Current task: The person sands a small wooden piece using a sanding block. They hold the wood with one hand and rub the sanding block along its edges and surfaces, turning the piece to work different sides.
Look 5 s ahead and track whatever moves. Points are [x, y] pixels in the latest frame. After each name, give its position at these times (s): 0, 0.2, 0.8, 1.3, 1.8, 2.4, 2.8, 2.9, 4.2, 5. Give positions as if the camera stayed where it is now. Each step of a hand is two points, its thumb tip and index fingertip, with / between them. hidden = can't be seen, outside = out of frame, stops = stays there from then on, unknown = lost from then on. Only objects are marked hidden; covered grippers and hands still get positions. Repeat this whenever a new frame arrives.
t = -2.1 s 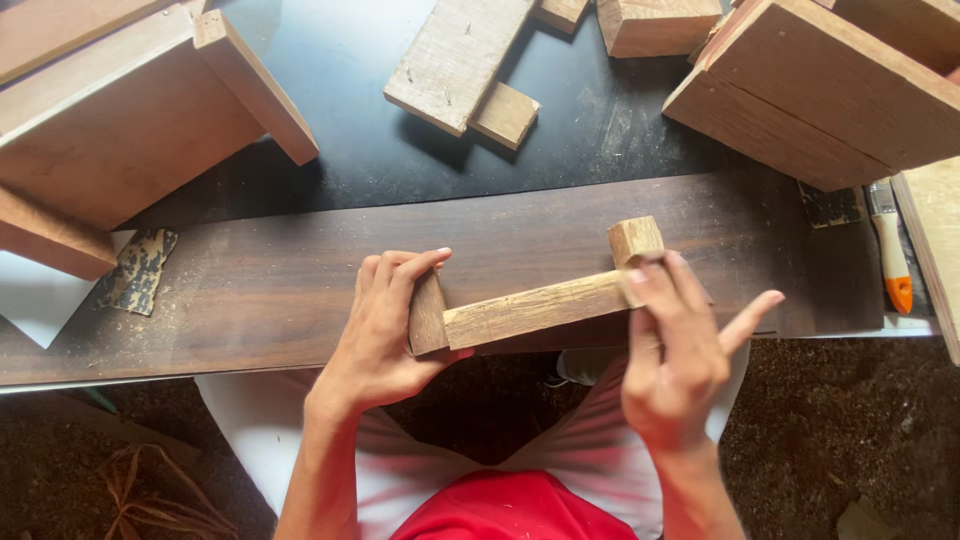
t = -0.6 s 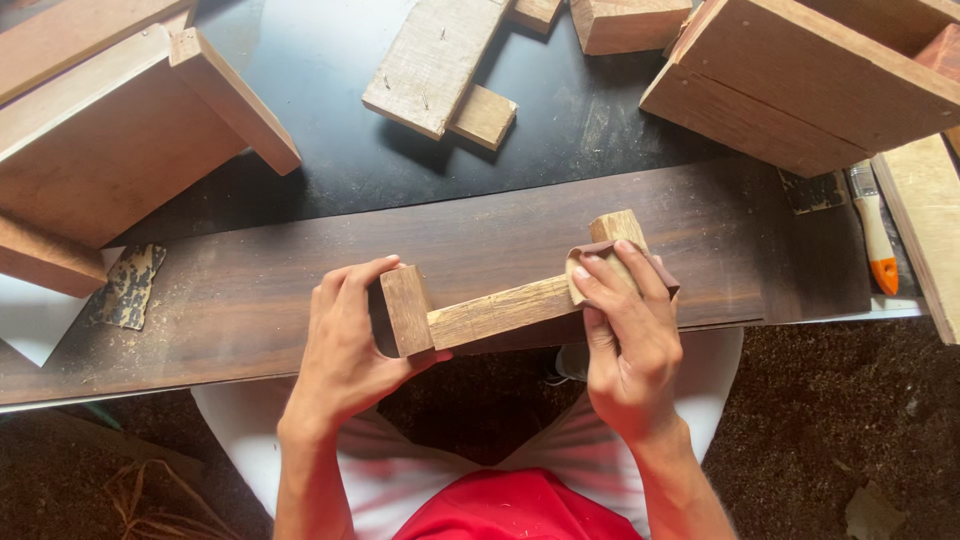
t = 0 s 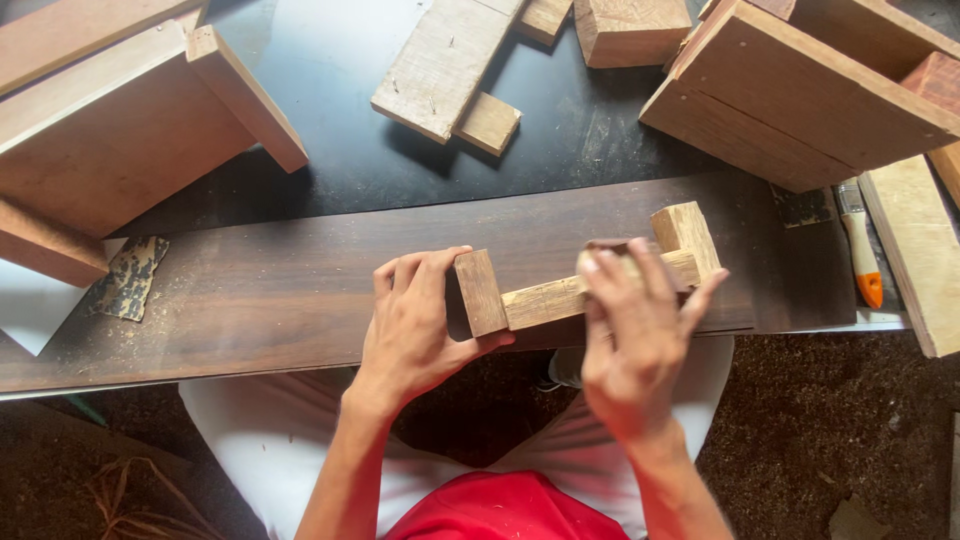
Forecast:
small wooden board with two end blocks: [585, 293] [613, 287] [608, 292] [600, 296] [592, 264] [586, 258] [583, 254] stops
sandpaper-wrapped sanding block: [622, 268] [586, 292] [558, 310] [694, 258] [593, 294] [522, 314] [534, 340] stops
left hand: [511, 343]/[462, 248] [485, 338]/[468, 247] [483, 342]/[467, 253] [489, 350]/[488, 263] [511, 357]/[486, 276] [503, 346]/[488, 289] [499, 344]/[487, 285] stops
right hand: [589, 290]/[579, 264] [555, 325]/[547, 290] [537, 336]/[525, 303] [691, 295]/[682, 261] [587, 324]/[574, 292] [499, 349]/[477, 310] [518, 372]/[490, 336] stops

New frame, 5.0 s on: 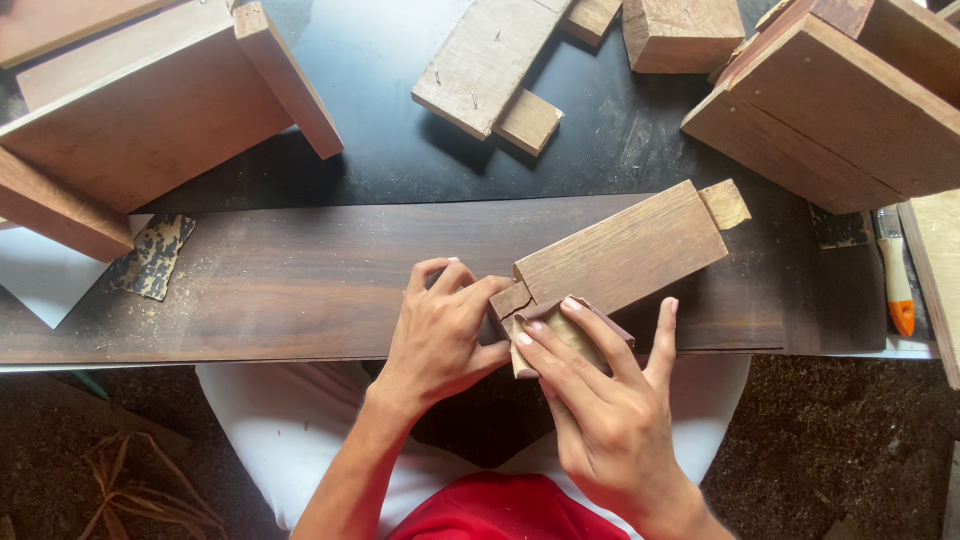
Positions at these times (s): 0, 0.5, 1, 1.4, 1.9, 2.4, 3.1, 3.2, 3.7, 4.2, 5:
small wooden board with two end blocks: [621, 253] [625, 251] [628, 255] [631, 257] [629, 256] [623, 262] [488, 307] [488, 307] [461, 298] [464, 286] [462, 287]
sandpaper-wrapped sanding block: [564, 339] [550, 317] [551, 310] [563, 332] [542, 305] [595, 359] [638, 316] [639, 315] [627, 317] [609, 287] [595, 303]
left hand: [520, 341]/[506, 281] [523, 340]/[515, 283] [521, 347]/[508, 297] [529, 350]/[511, 285] [528, 340]/[507, 294] [520, 340]/[502, 286] [364, 343]/[321, 281] [427, 369]/[401, 331] [533, 348]/[516, 234] [539, 339]/[522, 231] [537, 337]/[525, 233]
right hand: [542, 376]/[519, 336] [530, 357]/[505, 313] [534, 347]/[508, 306] [545, 370]/[519, 328] [527, 343]/[499, 300] [585, 389]/[562, 355] [640, 352]/[635, 309] [637, 349]/[633, 306] [630, 349]/[622, 307] [587, 323]/[571, 280] [580, 335]/[566, 293]

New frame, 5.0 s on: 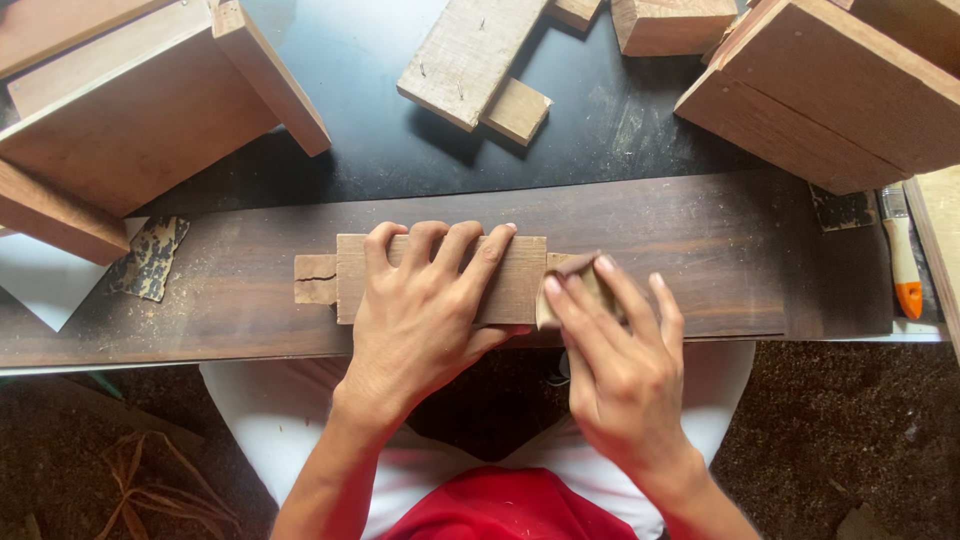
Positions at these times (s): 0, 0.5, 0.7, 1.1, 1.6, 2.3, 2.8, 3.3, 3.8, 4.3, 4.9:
sandpaper-wrapped sanding block: [579, 293] [588, 313] [580, 286] [588, 314] [581, 277] [578, 290] [581, 272] [583, 281] [581, 307] [583, 261] [584, 290]
right hand: [565, 325]/[548, 283] [568, 346]/[549, 299] [565, 321]/[546, 278] [567, 347]/[550, 305] [559, 314]/[545, 272] [556, 329]/[541, 288] [559, 306]/[544, 264] [561, 316]/[545, 277] [558, 343]/[547, 301] [559, 297]/[546, 253] [561, 327]/[549, 287]

